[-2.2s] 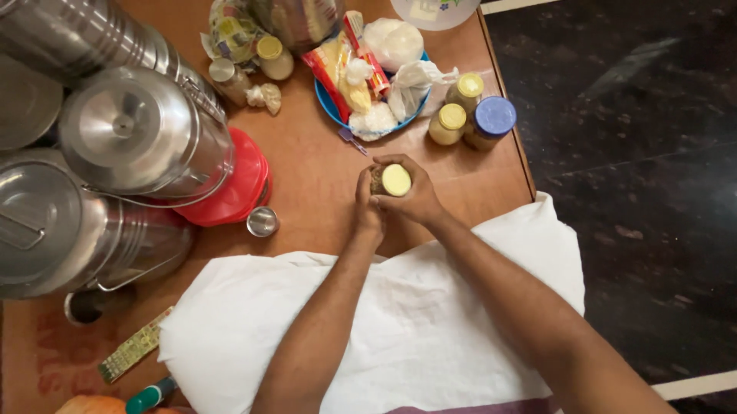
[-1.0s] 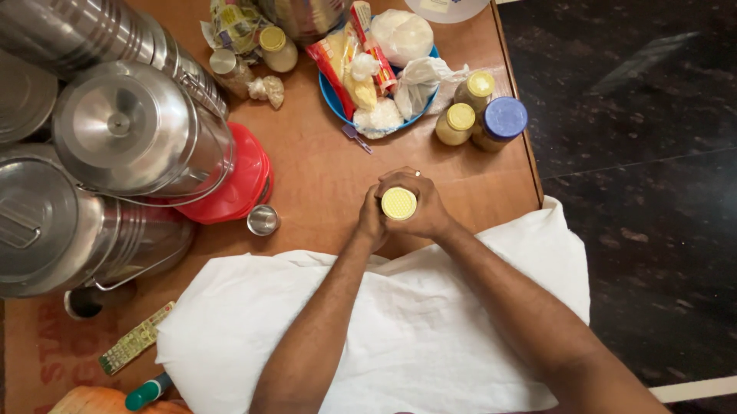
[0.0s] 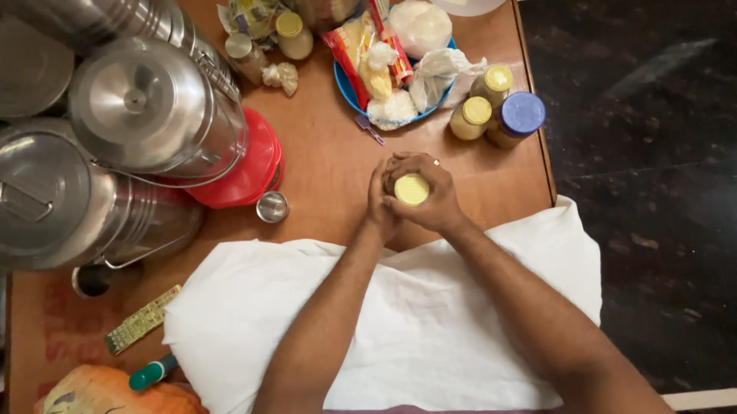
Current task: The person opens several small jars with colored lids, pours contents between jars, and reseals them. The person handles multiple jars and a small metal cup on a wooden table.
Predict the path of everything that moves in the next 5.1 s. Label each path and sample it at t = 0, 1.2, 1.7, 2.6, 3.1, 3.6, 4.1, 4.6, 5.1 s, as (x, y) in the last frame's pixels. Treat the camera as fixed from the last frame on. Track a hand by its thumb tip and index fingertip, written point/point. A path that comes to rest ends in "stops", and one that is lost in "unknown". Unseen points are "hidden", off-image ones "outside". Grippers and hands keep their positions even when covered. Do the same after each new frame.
small glass jar of seeds: (402, 187) (402, 206) (401, 181) (423, 188) (416, 201) (411, 205) (408, 205) (419, 195) (421, 186)
yellow jar lid: (411, 189) (409, 206) (412, 182) (415, 186) (411, 197) (403, 203) (401, 204) (409, 194) (416, 186)
left hand: (381, 163)/(409, 160) (395, 179)/(419, 180) (375, 168)/(396, 152) (435, 212)/(433, 171) (432, 203)/(427, 184) (423, 206)/(418, 188) (421, 207)/(417, 189) (432, 220)/(431, 166) (449, 199)/(429, 168)
right hand: (388, 198)/(396, 176) (396, 221)/(394, 200) (383, 193)/(395, 166) (412, 220)/(405, 165) (404, 231)/(395, 185) (398, 233)/(393, 188) (398, 227)/(394, 187) (408, 225)/(401, 170) (402, 207)/(410, 163)

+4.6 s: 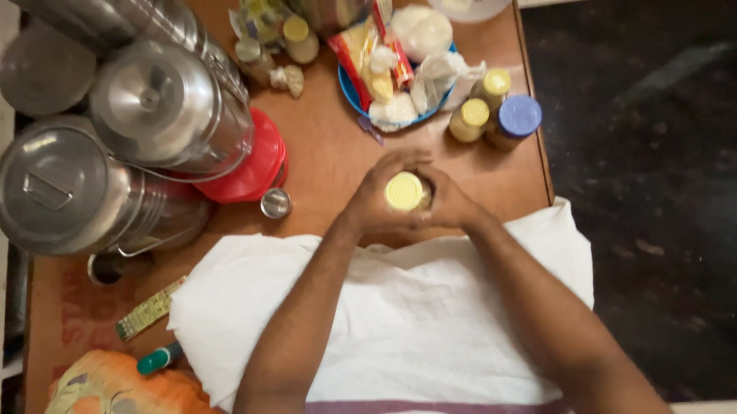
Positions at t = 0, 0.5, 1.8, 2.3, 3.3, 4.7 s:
small glass jar of seeds: (416, 193) (418, 185) (419, 172) (419, 167) (404, 178) (388, 175)
yellow jar lid: (404, 191) (411, 182) (417, 159) (368, 146) (377, 192) hidden
left hand: (426, 215)/(425, 165) (442, 197)/(424, 167) (428, 185)/(411, 145) (349, 140)/(371, 144) (371, 160)/(375, 153) (360, 155)/(395, 153)
right hand: (406, 223)/(400, 171) (400, 205)/(409, 164) (403, 197)/(416, 146) (405, 194)/(418, 139) (401, 203)/(405, 158) (392, 202)/(399, 146)

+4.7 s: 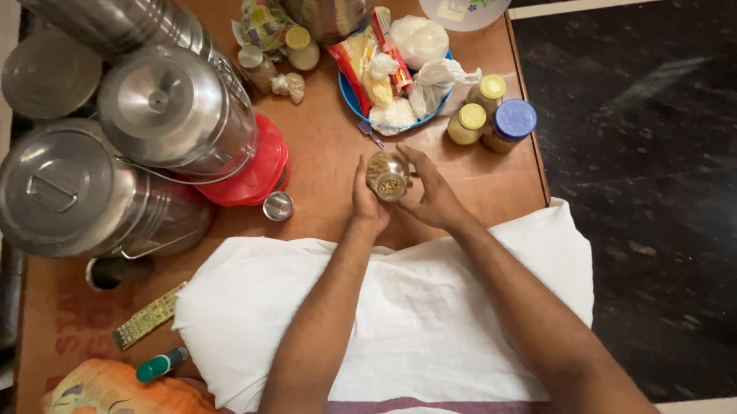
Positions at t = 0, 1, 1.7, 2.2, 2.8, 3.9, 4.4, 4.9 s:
small glass jar of seeds: (388, 176) (404, 173) (400, 179) (424, 169) (415, 184) (427, 178) (422, 185) (411, 194)
yellow jar lid: hidden (370, 186) (370, 186) (379, 185) (372, 204) (379, 201) (369, 193) (374, 197)
left hand: (361, 158)/(394, 156) (376, 159)/(404, 159) (369, 157)/(379, 154) (392, 191)/(378, 160) (393, 209)/(359, 160) (400, 212)/(373, 164) (391, 204)/(354, 156) (389, 208)/(377, 157)
right hand: (394, 202)/(400, 147) (406, 199)/(401, 147) (397, 204)/(397, 153) (413, 194)/(425, 142) (416, 204)/(415, 158) (416, 203)/(429, 151) (410, 212)/(422, 163) (401, 220)/(406, 172)

